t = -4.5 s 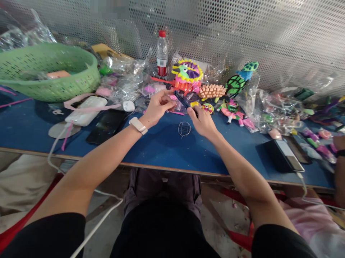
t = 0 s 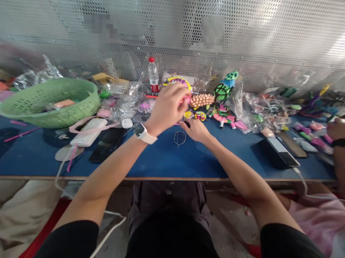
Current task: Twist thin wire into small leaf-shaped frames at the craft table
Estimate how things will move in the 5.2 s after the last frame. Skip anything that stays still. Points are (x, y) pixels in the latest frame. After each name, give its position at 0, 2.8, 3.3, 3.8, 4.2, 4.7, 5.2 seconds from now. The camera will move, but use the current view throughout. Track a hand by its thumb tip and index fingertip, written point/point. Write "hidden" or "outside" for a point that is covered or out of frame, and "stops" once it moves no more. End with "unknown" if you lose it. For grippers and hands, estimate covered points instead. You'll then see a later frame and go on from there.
dark-handled pliers: hidden (186, 119) (184, 121) (182, 119) (180, 119) (181, 116) (172, 113)
short thin wire strand: hidden hidden hidden hidden hidden (159, 106) (168, 104)

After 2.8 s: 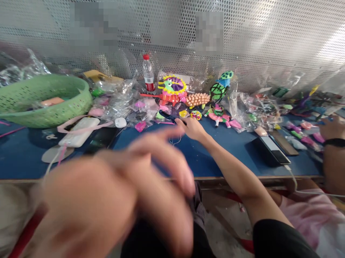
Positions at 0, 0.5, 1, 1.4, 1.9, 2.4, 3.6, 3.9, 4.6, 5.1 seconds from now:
dark-handled pliers: (180, 119) (179, 121) (177, 118) (175, 118) (176, 116) (167, 113) (172, 119) (174, 121) stops
short thin wire strand: hidden hidden hidden hidden (154, 106) (163, 104) (174, 121) (187, 113) (187, 108) (183, 111)
right hand: (174, 119)/(180, 130) (177, 121)/(183, 126) (177, 118)/(182, 125) (175, 120)/(182, 129) (182, 120)/(186, 117) (169, 114)/(172, 110) (171, 121)/(174, 120) (179, 111)/(182, 116) (179, 111)/(183, 114) (175, 114)/(181, 114)

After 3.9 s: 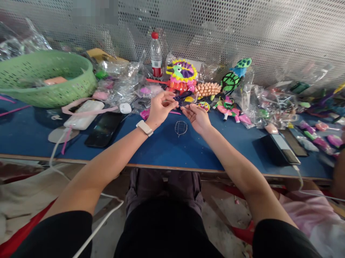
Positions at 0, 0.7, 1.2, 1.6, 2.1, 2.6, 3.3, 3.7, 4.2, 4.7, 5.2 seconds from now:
leaf-shaped wire frame: (181, 128) (181, 128) (181, 128) (181, 127) (177, 110) (171, 102) (172, 102) (175, 104) stops
short thin wire strand: (194, 102) (195, 98) (191, 100) (195, 96) (194, 96) (195, 101) (188, 105) (187, 107) (189, 104) (192, 103) (194, 102)
left hand: (181, 101)/(176, 97) (192, 130)/(191, 126) (177, 190)/(175, 197) (179, 131)/(178, 122) (184, 116)/(175, 107) (181, 104)/(168, 98) (182, 106)/(172, 103) (184, 107)/(175, 105) (181, 103)/(174, 103) stops
right hand: (186, 100)/(189, 106) (186, 100)/(190, 104) (182, 103)/(187, 103) (186, 101)/(192, 103) (188, 100)/(190, 102) (186, 110)/(184, 110) (185, 109)/(182, 109) (182, 110)/(182, 110) (185, 106)/(186, 108) (185, 104)/(190, 109) (185, 103)/(192, 110)

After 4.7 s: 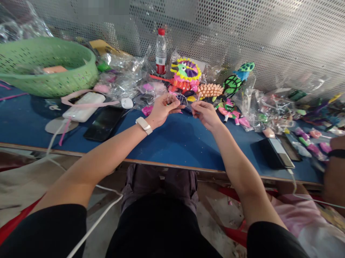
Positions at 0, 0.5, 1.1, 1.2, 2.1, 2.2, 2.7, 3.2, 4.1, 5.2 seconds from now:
right hand: (188, 103)/(191, 109) (187, 102)/(194, 109) (192, 99)/(197, 106) (194, 97)/(199, 105) (195, 98)/(200, 106) (194, 99)/(200, 107) (194, 98)/(198, 106) (195, 99)/(193, 104) (187, 101)/(194, 107) (185, 104)/(192, 106)

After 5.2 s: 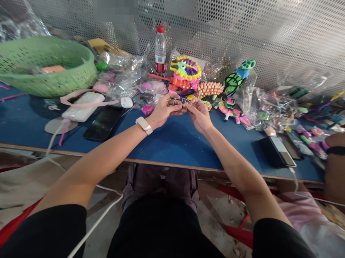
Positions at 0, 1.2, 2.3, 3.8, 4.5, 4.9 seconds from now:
left hand: (184, 107)/(178, 98) (184, 101)/(175, 96) (184, 100)/(178, 103) (183, 99)/(176, 99) (186, 104)/(180, 103) (187, 107)/(183, 107)
right hand: (185, 103)/(192, 105) (193, 99)/(197, 104) (189, 103)/(194, 107) (192, 100)/(199, 107) (187, 104)/(197, 105) (183, 104)/(195, 103)

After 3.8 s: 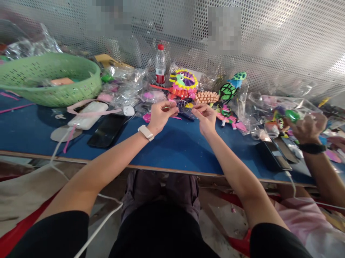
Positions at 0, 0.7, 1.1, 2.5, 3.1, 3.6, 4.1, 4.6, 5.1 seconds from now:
leaf-shaped wire frame: (180, 106) (183, 108) (184, 110) (183, 110) (184, 109) (184, 109) (185, 109) stops
left hand: (183, 107)/(175, 107) (185, 112)/(180, 111) (186, 115)/(183, 114) (181, 112)/(179, 111) (181, 111)/(178, 110) (182, 110)/(178, 110) (185, 110)/(179, 109) (185, 111)/(181, 109) (186, 113)/(184, 110)
right hand: (191, 108)/(197, 114) (186, 112)/(196, 112) (182, 112)/(193, 111) (190, 110)/(194, 111) (198, 104)/(199, 106) (197, 104)/(199, 108) (198, 105)/(199, 108) (200, 103)/(201, 108) (201, 102)/(204, 108)

